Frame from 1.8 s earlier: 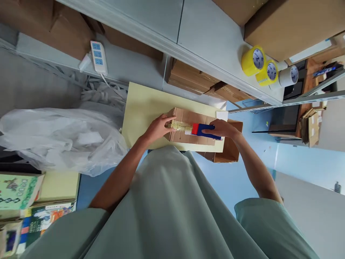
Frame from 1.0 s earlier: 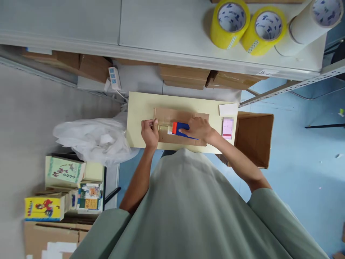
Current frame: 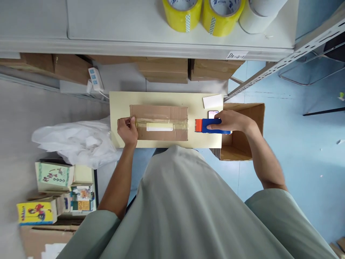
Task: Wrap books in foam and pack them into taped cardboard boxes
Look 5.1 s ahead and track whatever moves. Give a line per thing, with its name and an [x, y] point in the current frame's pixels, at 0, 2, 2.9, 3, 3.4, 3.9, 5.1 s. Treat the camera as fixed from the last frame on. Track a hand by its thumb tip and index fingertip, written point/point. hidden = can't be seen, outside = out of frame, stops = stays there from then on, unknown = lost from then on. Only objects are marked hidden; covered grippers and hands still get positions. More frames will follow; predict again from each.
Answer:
brown cardboard box with white labels: [159, 123] [144, 117] [135, 118] [135, 118] [135, 118] [138, 117] [148, 127]
orange and blue tape dispenser: [210, 126] hidden [180, 141] [179, 140] [179, 136] [177, 138] [186, 138]
left hand: [132, 118]/[131, 120] [126, 134]/[124, 132] [162, 116]/[162, 105] [163, 117]/[163, 107] [162, 117]/[162, 107] [175, 108]/[165, 95] [176, 121]/[173, 108]

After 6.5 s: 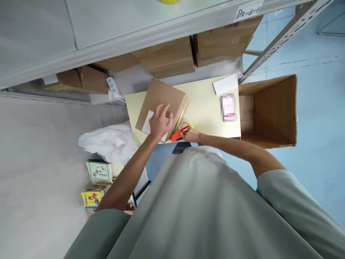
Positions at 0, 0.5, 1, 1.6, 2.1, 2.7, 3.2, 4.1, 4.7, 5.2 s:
brown cardboard box with white labels: [162, 110] [158, 103] [160, 106] [162, 117] [156, 115] [156, 118] [156, 118] [150, 122] stops
orange and blue tape dispenser: [181, 132] [177, 128] [203, 108] [204, 120] [189, 129] [201, 117] [197, 107] [158, 69] [96, 8] [95, 5]
left hand: [172, 113]/[171, 106] [186, 100]/[185, 93] [187, 106]/[187, 102] [189, 127]/[189, 125] [182, 108]/[178, 99] [180, 123]/[180, 115] [181, 124]/[182, 115] [151, 99]/[147, 79] [65, 61]/[48, 28] [129, 90]/[139, 94]
right hand: [185, 134]/[182, 133] [181, 130]/[179, 128] [203, 111]/[204, 108] [205, 124]/[205, 119] [194, 131]/[189, 130] [204, 120]/[201, 118] [197, 112]/[199, 105] [160, 85]/[168, 68] [101, 19]/outside [182, 108]/[190, 113]

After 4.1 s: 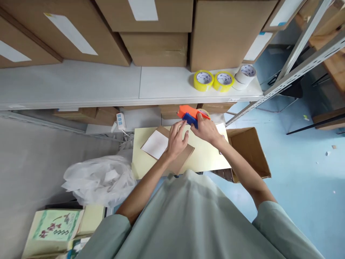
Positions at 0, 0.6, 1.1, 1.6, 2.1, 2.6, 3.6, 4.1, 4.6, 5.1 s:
brown cardboard box with white labels: [168, 150] [168, 150] [166, 149] [165, 154] [169, 150] [169, 151] [180, 144] [184, 142] stops
orange and blue tape dispenser: [192, 116] [167, 87] stops
left hand: [187, 132]/[187, 120] [150, 108]/[151, 94] [155, 125]/[156, 129] [151, 125]/[157, 132] [153, 148]/[152, 147] [159, 148]/[154, 149] [166, 145]/[163, 145] [171, 159]/[166, 161] unknown
right hand: [193, 124]/[196, 116] [166, 92]/[169, 84] [197, 140]/[199, 145] [198, 149]/[190, 152] [198, 151]/[196, 150] [191, 148]/[193, 154] [201, 145]/[202, 148] [204, 154]/[203, 144] [211, 150]/[209, 143] [222, 127]/[221, 127]

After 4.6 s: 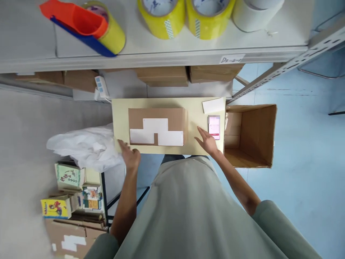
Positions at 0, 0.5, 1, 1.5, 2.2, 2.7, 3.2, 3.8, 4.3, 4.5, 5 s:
white adhesive label: [213, 106] [213, 105] [212, 105] [212, 104] [231, 102] [231, 110] [243, 128] [191, 138] [166, 145] [133, 147] [79, 148]
right hand: [195, 136]/[196, 127] [221, 105]/[221, 104] [220, 108]/[219, 106] [218, 108]/[220, 103] [240, 101]/[235, 103] [239, 111]/[233, 116] [246, 129]/[241, 134] [198, 144]/[199, 137] [179, 147]/[182, 139] [146, 149]/[154, 141] [92, 152]/[105, 144]

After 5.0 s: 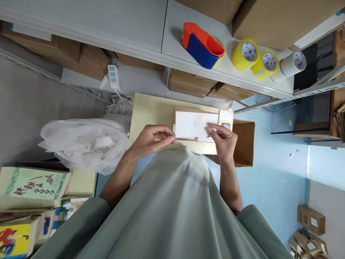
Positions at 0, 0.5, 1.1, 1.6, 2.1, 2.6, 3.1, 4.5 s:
white adhesive label: [196, 124] [178, 124] [160, 145] [153, 148] [147, 145] [133, 139] [134, 133] [174, 125]
left hand: [179, 139]/[174, 142] [157, 138]/[154, 140] [133, 133]/[137, 138] [126, 138]/[126, 143] [120, 138]/[123, 143] [131, 134]/[135, 140] [135, 136]/[137, 139] [147, 123]/[141, 109]
right hand: [206, 128]/[207, 125] [187, 126]/[193, 117] [168, 141]/[176, 144] [162, 141]/[171, 146] [169, 128]/[162, 134] [130, 141]/[132, 136] [137, 136]/[138, 137] [184, 129]/[185, 133]

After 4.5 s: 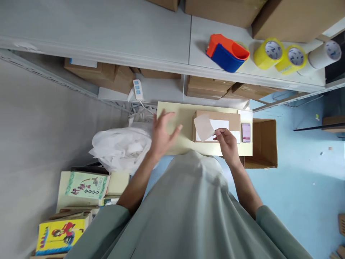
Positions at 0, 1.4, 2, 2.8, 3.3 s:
white adhesive label: [204, 127] [234, 133] [219, 125] [217, 124] [220, 124]
left hand: [180, 127]/[174, 115] [230, 132]/[221, 135] [210, 123]/[207, 125] [208, 122]/[207, 125] [219, 125]/[214, 118]
right hand: [217, 130]/[215, 135] [247, 133]/[242, 137] [230, 123]/[229, 129] [227, 124]/[225, 128] [226, 129]/[224, 122]

